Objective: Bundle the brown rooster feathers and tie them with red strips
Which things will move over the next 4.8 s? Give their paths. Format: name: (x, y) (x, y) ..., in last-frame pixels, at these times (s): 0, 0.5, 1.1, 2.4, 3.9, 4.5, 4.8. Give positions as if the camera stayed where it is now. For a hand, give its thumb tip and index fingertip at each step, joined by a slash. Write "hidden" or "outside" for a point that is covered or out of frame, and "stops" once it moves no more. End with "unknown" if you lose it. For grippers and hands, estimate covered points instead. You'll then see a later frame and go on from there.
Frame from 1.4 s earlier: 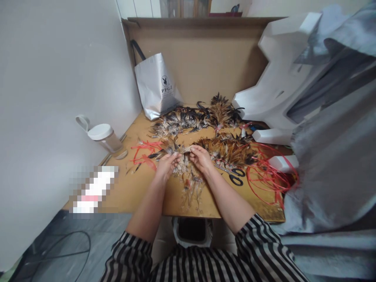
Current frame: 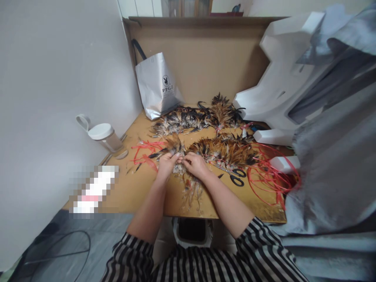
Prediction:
right hand: (184, 161)/(181, 161) (189, 153)/(191, 156) (186, 154)/(187, 156) (189, 160)/(190, 161) (188, 153)/(189, 154) stops

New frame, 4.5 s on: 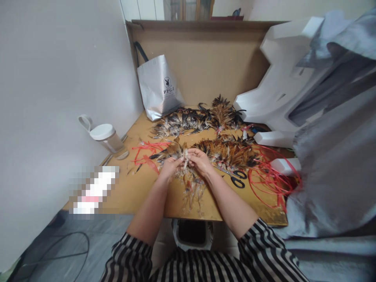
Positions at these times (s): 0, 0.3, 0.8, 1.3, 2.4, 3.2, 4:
right hand: (188, 156)/(188, 153) (188, 155)/(188, 153) (188, 155)/(189, 157) (187, 156)/(189, 158) (188, 156)/(188, 157) (187, 169)/(189, 169) (191, 154)/(192, 156)

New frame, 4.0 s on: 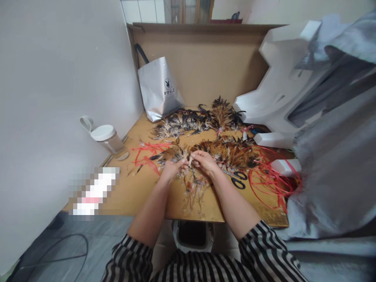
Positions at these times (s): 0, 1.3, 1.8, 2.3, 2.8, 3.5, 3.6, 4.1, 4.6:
left hand: (187, 160)/(187, 162) (186, 162)/(188, 164) (187, 163)/(188, 165) (185, 159)/(186, 162) (188, 160)/(189, 163) (191, 165)/(191, 168) (192, 165)/(192, 169) (192, 167)/(191, 173) (192, 168)/(192, 174)
right hand: (192, 155)/(192, 157) (193, 152)/(193, 153) (191, 153)/(191, 155) (191, 153)/(190, 156) (188, 157)/(188, 158) (188, 161)/(190, 163) (188, 161)/(191, 163) (186, 167)/(189, 164) unknown

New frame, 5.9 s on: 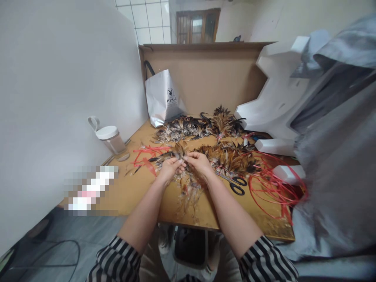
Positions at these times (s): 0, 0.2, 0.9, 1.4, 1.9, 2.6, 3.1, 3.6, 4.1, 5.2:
small bunch of brown rooster feathers: (180, 153) (181, 152) (173, 150) (175, 151) (170, 148) (173, 152) (176, 154) stops
left hand: (184, 160)/(184, 164) (185, 161)/(185, 164) (178, 157)/(179, 157) (180, 159)/(179, 164) (173, 155)/(175, 154) (176, 157)/(178, 156) (180, 159)/(182, 159) (182, 163)/(183, 162) (181, 160)/(182, 161) (184, 163)/(184, 166)
right hand: (184, 158)/(186, 157) (184, 158)/(186, 159) (183, 159)/(183, 159) (179, 162)/(178, 167) (189, 159)/(187, 160) (185, 163)/(188, 167) (188, 157)/(189, 161) (186, 159)/(184, 161) (184, 157)/(186, 163) (186, 156)/(186, 158)

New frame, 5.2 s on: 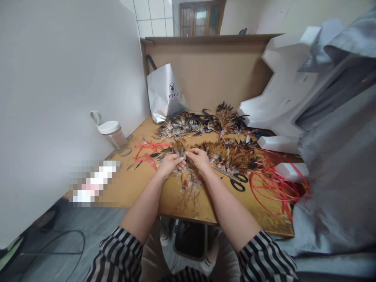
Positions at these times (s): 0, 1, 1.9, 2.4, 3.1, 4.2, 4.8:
left hand: (185, 158)/(185, 161) (181, 156)/(182, 156) (179, 155)/(181, 155) (182, 158)/(184, 156) (182, 158)/(183, 157) (180, 153)/(180, 156) (179, 153)/(179, 155)
right hand: (187, 152)/(187, 154) (188, 153)/(189, 155) (187, 155)/(190, 152) (185, 153)/(187, 150) (186, 154)/(185, 154) (188, 156)/(189, 158) (190, 160)/(191, 162)

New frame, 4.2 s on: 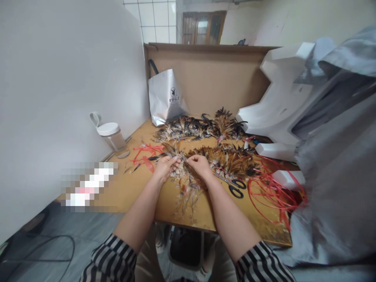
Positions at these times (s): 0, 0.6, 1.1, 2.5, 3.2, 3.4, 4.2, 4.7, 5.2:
small bunch of brown rooster feathers: (173, 152) (172, 152) (173, 152) (177, 155) (175, 155) (175, 155) (179, 157) (176, 156) (173, 154)
left hand: (179, 158)/(179, 160) (178, 158)/(178, 159) (179, 158)/(179, 159) (182, 162)/(182, 164) (181, 161)/(181, 163) (181, 161)/(182, 163) (185, 167)/(186, 168) (181, 161)/(182, 162) (178, 159)/(179, 159)
right hand: (187, 160)/(188, 163) (189, 164)/(190, 167) (189, 169)/(189, 170) (189, 158)/(188, 159) (188, 161)/(188, 162) (187, 159)/(188, 160) (195, 152)/(196, 153) (199, 151)/(202, 149) (185, 159)/(186, 157)

